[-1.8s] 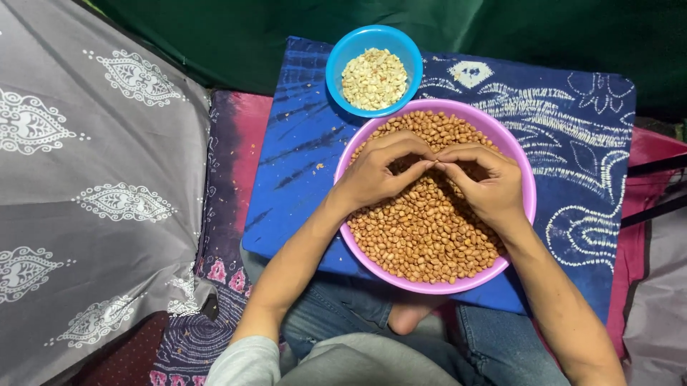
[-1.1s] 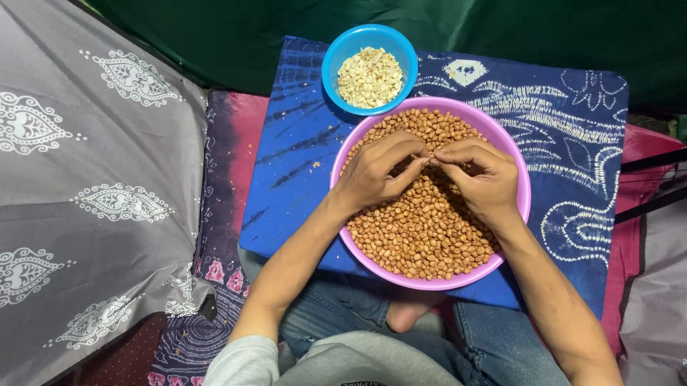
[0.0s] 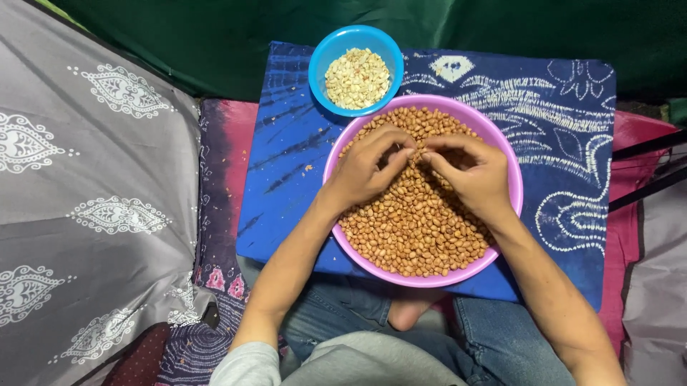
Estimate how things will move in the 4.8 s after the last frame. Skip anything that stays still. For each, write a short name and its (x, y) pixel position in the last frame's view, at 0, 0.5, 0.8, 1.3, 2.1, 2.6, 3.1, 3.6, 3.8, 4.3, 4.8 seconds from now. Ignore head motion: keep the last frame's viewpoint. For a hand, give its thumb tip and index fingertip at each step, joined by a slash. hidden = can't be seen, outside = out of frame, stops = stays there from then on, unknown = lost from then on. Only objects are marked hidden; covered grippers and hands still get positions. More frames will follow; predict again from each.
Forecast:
peanut: (419, 153) (422, 154) (420, 155) (420, 161) (410, 151) (409, 156) (404, 153) hidden hidden hidden hidden
left hand: (409, 152)/(413, 145) (416, 158)/(423, 154) (416, 156)/(421, 153) (413, 162)/(422, 162) (404, 153)/(412, 148) (406, 157)/(416, 154) (397, 154)/(399, 147) (371, 114)/(368, 101) (377, 117)/(373, 106) (370, 126)/(381, 116) (386, 132)/(390, 122)
right hand: (430, 155)/(430, 141) (426, 158)/(429, 148) (422, 159)/(423, 153) (424, 163)/(426, 163) (434, 160)/(435, 154) (419, 168)/(414, 156) (415, 157)/(413, 148) (398, 89)/(383, 80) (398, 108)/(383, 99) (416, 130)/(408, 120) (397, 137)/(389, 119)

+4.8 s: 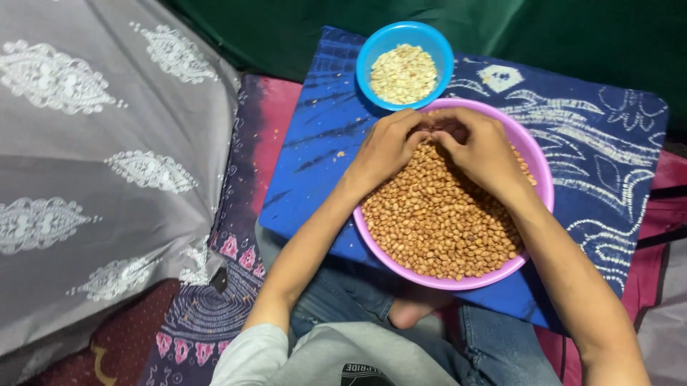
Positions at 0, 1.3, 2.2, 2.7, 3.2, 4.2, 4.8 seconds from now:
peanut: hidden (465, 140) (460, 147) (448, 143) hidden hidden hidden
left hand: (426, 133)/(431, 124) (461, 136)/(467, 120) (458, 153)/(466, 143) (444, 149)/(447, 140) (431, 160)/(429, 154) (412, 87)/(405, 92) (428, 150)/(449, 129)
right hand: (435, 140)/(431, 121) (471, 141)/(485, 131) (469, 149)/(469, 147) (463, 151)/(460, 143) (446, 174)/(446, 168) (464, 154)/(461, 150) (484, 165)/(470, 136)

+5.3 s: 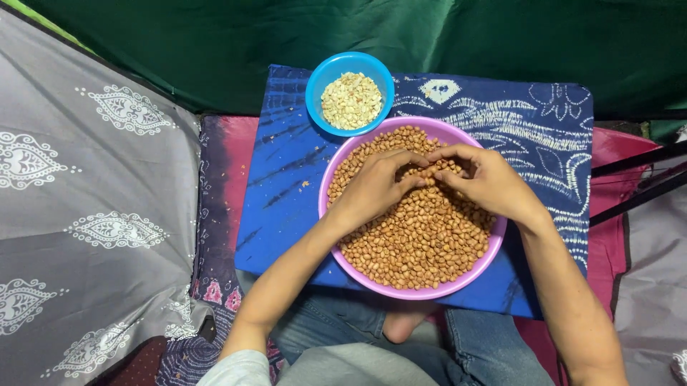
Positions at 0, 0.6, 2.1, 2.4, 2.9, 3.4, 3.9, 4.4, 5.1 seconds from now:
handful of peanuts: (435, 170) (441, 167) (415, 160) hidden hidden hidden hidden hidden hidden
left hand: (415, 181)/(426, 165) (418, 165)/(426, 156) (408, 167)/(415, 159) (408, 159)/(416, 152) (418, 163)/(424, 150) (420, 169)/(424, 159) (420, 165)/(421, 151) (423, 157)/(424, 139) (421, 157)/(420, 147)
right hand: (443, 179)/(429, 157) (457, 183)/(436, 151) (425, 171)/(417, 146) (424, 167)/(422, 149) (427, 163)/(435, 143) (422, 166)/(429, 149) (421, 160)/(425, 152) (428, 158)/(424, 149) (426, 159)/(424, 156)

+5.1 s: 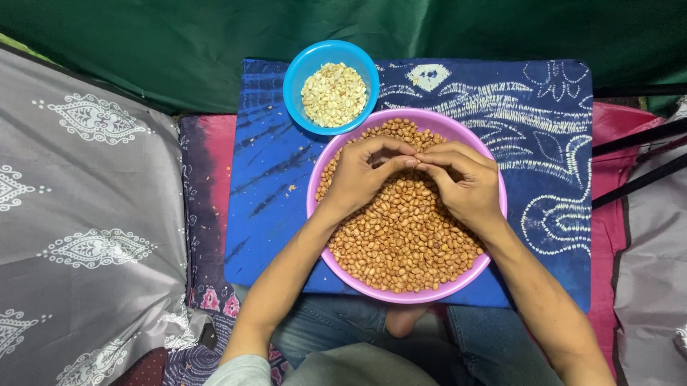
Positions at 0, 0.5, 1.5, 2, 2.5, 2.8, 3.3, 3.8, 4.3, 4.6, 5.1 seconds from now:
left hand: (414, 162)/(412, 150) (374, 160)/(387, 148) (404, 177)/(411, 162) (399, 167)/(397, 158) (398, 173)/(404, 165) (398, 167)/(406, 161) (396, 173)/(401, 165) (400, 183)/(405, 175) (409, 162)/(411, 141) (413, 168)/(416, 146) (413, 169)/(413, 145)
right hand: (419, 163)/(417, 160) (440, 165)/(420, 152) (417, 170)/(417, 160) (424, 166)/(414, 156) (414, 180)/(409, 170) (417, 169)/(412, 163) (420, 166)/(414, 159) (422, 163)/(415, 157) (416, 171)/(417, 156) stops

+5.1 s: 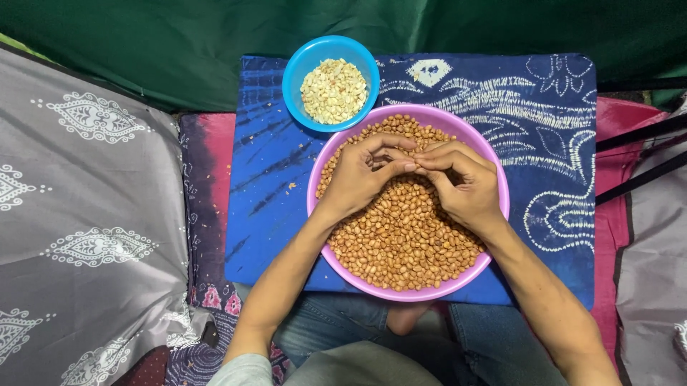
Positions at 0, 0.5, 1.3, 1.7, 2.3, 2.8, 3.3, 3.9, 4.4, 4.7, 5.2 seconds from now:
left hand: (413, 165)/(414, 140) (412, 170)/(416, 157) (418, 166)/(416, 158) (414, 165)/(414, 159) (405, 154)/(409, 146) (402, 153)/(404, 140) (411, 163)/(415, 153) (405, 156)/(412, 150) (411, 162)/(418, 151) (411, 157)/(417, 151) (407, 157)/(415, 153)
right hand: (419, 164)/(422, 164) (415, 167)/(428, 158) (420, 161)/(420, 164) (419, 161)/(422, 159) (420, 157)/(420, 148) (419, 161)/(418, 157) (425, 158)/(429, 149) (419, 164)/(428, 146) (424, 158)/(430, 147) (422, 158)/(424, 155) (426, 158)/(426, 157)

